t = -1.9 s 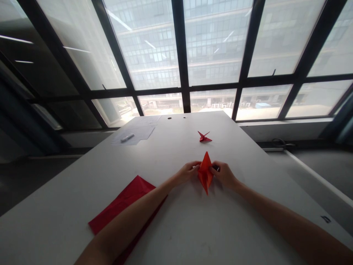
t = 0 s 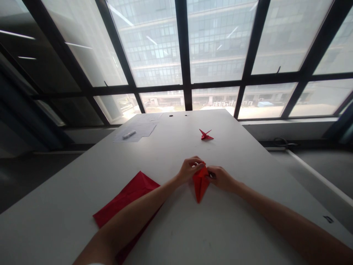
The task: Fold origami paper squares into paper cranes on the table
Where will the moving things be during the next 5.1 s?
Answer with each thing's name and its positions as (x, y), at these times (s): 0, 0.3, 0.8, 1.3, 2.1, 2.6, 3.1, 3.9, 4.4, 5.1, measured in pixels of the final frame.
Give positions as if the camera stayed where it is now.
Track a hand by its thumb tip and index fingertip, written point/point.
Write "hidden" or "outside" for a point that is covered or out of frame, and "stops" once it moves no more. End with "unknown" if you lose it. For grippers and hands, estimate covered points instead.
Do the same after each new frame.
orange folded origami paper: (201, 182) (200, 183) (205, 165) (205, 169) (207, 176) (207, 179) (208, 182) (207, 185) stops
left hand: (205, 164)/(205, 165) (204, 164)/(204, 166) (200, 158)/(200, 156) (201, 163)/(203, 160) (205, 166)/(205, 169) (208, 169)/(207, 170) (209, 170)/(207, 172) (210, 173)/(208, 177) stops
right hand: (209, 177)/(210, 179) (208, 178)/(210, 180) (213, 166)/(211, 167) (211, 167)/(209, 168) (210, 172)/(208, 170) (209, 164)/(209, 164) (210, 165)/(208, 165) (210, 168)/(210, 167) (211, 168)/(210, 166) (210, 165)/(210, 169)

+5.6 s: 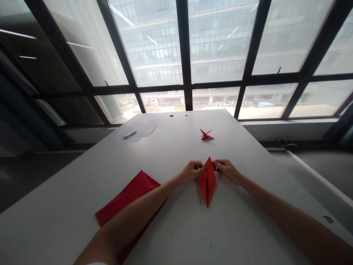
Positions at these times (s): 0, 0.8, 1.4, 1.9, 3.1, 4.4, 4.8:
orange folded origami paper: (207, 181) (208, 183) (207, 177) (209, 173) (208, 171) stops
left hand: (208, 168)/(205, 172) (209, 180)/(211, 168) (208, 174)/(203, 162) (204, 167)/(203, 166) (208, 165)/(209, 165) (197, 155)/(199, 155) (194, 153)/(200, 152)
right hand: (213, 161)/(210, 167) (211, 169)/(209, 164) (210, 171)/(211, 163) (213, 167)/(211, 166) (210, 165)/(211, 164) (208, 174)/(207, 171) (210, 172)/(208, 170)

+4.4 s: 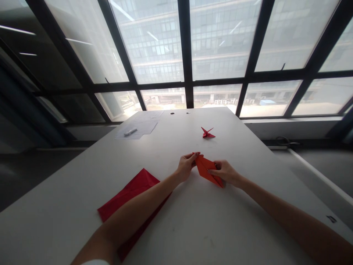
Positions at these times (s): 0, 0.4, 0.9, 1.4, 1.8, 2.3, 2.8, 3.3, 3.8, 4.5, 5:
left hand: (198, 153)/(200, 154) (195, 151)/(201, 150) (201, 155)/(203, 155) (203, 157)/(205, 157) (201, 158)/(201, 156) (203, 167)/(207, 165) (203, 168)/(208, 168) (211, 176)/(214, 163) (210, 181)/(206, 164) (200, 167)/(203, 168) (209, 173)/(213, 168)
right hand: (209, 172)/(208, 169) (211, 170)/(209, 168) (210, 168)/(209, 169) (209, 166)/(207, 168) (212, 169)/(209, 161) (212, 169)/(208, 165) (217, 165)/(211, 164) (213, 171)/(211, 170) (216, 167)/(212, 164) (216, 167)/(211, 163) (217, 165)/(212, 160)

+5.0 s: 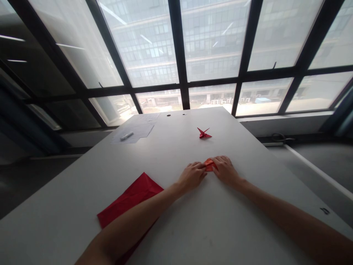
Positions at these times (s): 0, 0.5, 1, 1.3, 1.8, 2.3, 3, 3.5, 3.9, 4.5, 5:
orange folded origami paper: (208, 165) (208, 163) (210, 165) (210, 165) (210, 166) (209, 168) (209, 172) (211, 174) (209, 169) (206, 168) (205, 168)
left hand: (207, 173)/(210, 168) (205, 170)/(208, 170) (202, 171)/(211, 170) (205, 174)/(209, 172) (205, 171)/(209, 171) (201, 166)/(203, 161) (204, 169)/(204, 162) (203, 171)/(202, 166) (202, 161)/(199, 152) (203, 161)/(206, 165) (201, 159)/(203, 165)
right hand: (214, 165)/(209, 161) (214, 166)/(213, 170) (213, 161)/(212, 160) (215, 162)/(208, 161) (215, 164)/(210, 163) (213, 163)/(212, 165) (211, 167)/(210, 163) (209, 169)/(209, 168) (209, 165)/(208, 153) (204, 170)/(206, 171) (205, 166)/(206, 173)

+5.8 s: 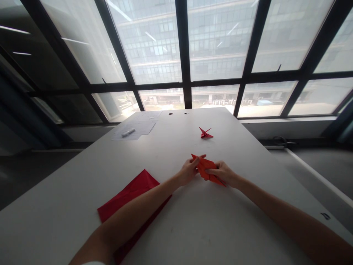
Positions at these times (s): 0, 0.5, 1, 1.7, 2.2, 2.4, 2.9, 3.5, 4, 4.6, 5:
left hand: (200, 157)/(207, 158) (202, 159)/(204, 168) (202, 158)/(207, 169) (202, 159)/(206, 162) (206, 166)/(206, 163) (204, 164)/(205, 163) (206, 170)/(206, 166) (206, 173)/(207, 169) (202, 169)/(206, 168) (205, 183)/(197, 164) (198, 163)/(201, 159)
right hand: (206, 172)/(205, 175) (206, 164)/(202, 174) (205, 170)/(204, 178) (206, 168)/(208, 171) (211, 166)/(215, 171) (209, 169)/(212, 169) (211, 168)/(210, 170) (210, 173)/(207, 175) (211, 169)/(208, 172) (210, 171)/(211, 175) (208, 169)/(212, 175)

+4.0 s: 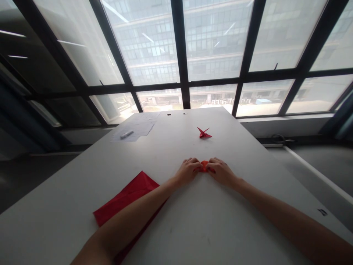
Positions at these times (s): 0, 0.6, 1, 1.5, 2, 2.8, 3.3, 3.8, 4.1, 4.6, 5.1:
left hand: (201, 169)/(205, 168) (204, 183)/(196, 165) (197, 164)/(200, 159) (198, 166)/(201, 165) (197, 167)/(200, 170) (208, 179)/(207, 164) (208, 178)/(205, 163) (208, 180)/(209, 165) (209, 180)/(208, 165) (208, 179)/(204, 163) (205, 175)/(202, 161)
right hand: (210, 169)/(207, 172) (208, 170)/(210, 175) (207, 168)/(211, 175) (209, 165)/(207, 164) (211, 166)/(209, 170) (216, 163)/(212, 159) (206, 179)/(203, 164) (207, 176)/(208, 162) (206, 171)/(207, 158) (213, 166)/(217, 155) (208, 170)/(203, 162)

